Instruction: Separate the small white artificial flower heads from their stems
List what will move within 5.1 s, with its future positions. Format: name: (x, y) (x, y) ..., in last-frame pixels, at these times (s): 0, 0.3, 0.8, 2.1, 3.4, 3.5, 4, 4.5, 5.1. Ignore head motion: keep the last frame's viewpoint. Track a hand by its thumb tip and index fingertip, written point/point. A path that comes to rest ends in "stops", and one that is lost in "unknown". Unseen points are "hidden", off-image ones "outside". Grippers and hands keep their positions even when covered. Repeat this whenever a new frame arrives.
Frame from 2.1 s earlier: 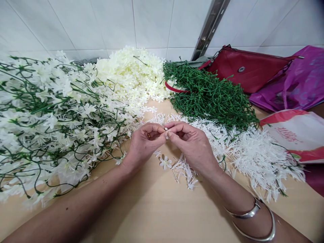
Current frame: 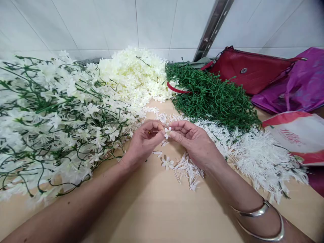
left hand: (167, 132)/(164, 134) (166, 130)/(163, 133) (170, 133)/(167, 136) (171, 133)/(168, 136) (169, 135)/(168, 132) (169, 135)/(168, 133) (168, 136)/(170, 136) (171, 134)/(169, 138) (171, 134)/(168, 131)
right hand: (168, 134)/(170, 126) (171, 132)/(175, 127) (175, 132)/(174, 129) (171, 133)/(166, 133) (170, 133)/(167, 133) (170, 133)/(168, 135) (170, 133)/(169, 137) (171, 134)/(168, 137) (172, 131)/(171, 126)

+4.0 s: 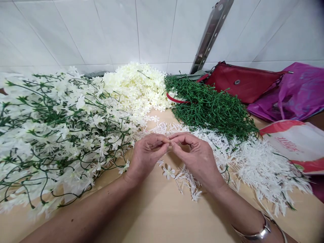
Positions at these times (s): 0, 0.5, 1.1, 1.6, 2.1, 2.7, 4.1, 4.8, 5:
left hand: (169, 145)/(170, 145) (172, 144)/(170, 147) (171, 143)/(168, 140) (170, 139)/(165, 141) (173, 143)/(170, 144) (177, 146)/(172, 144) (172, 146)/(177, 146) (171, 145)/(172, 147) (171, 145)/(172, 149)
right hand: (171, 143)/(169, 146) (172, 144)/(169, 146) (172, 140)/(172, 136) (172, 139)/(171, 139) (173, 140)/(169, 141) (173, 141)/(171, 142) (174, 143)/(171, 145) stops

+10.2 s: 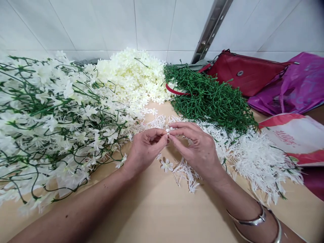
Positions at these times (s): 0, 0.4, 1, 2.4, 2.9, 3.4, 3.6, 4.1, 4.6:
right hand: (171, 135)/(168, 136) (173, 135)/(167, 136) (172, 136)/(169, 138) (170, 139)/(168, 142) (172, 139)/(169, 141) (171, 140)/(170, 141) (170, 139)/(169, 139) (171, 137)/(172, 138) (170, 136)/(177, 129)

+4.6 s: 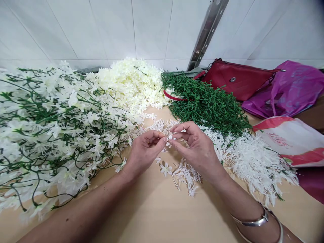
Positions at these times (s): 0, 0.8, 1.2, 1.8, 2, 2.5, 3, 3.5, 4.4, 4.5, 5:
small white artificial flower head: (169, 138) (167, 135) (167, 136) (166, 137) (165, 138) (166, 140) (169, 143) (168, 142) (165, 133) stops
left hand: (168, 139)/(166, 141) (169, 140)/(170, 139) (170, 139)/(169, 139) (168, 141)/(167, 142) (168, 143)/(166, 142) (169, 144)/(165, 144) (168, 147)/(165, 147) (168, 144)/(166, 145) (165, 135)/(163, 141) (165, 135)/(164, 141) (169, 139)/(169, 140)
right hand: (168, 140)/(174, 132) (170, 138)/(166, 139) (170, 139)/(165, 139) (168, 140)/(164, 140) (168, 141)/(164, 141) (167, 142)/(166, 143) (166, 145)/(168, 146) (167, 143)/(167, 144) (174, 137)/(168, 138) (174, 136)/(169, 137) (172, 137)/(169, 140)

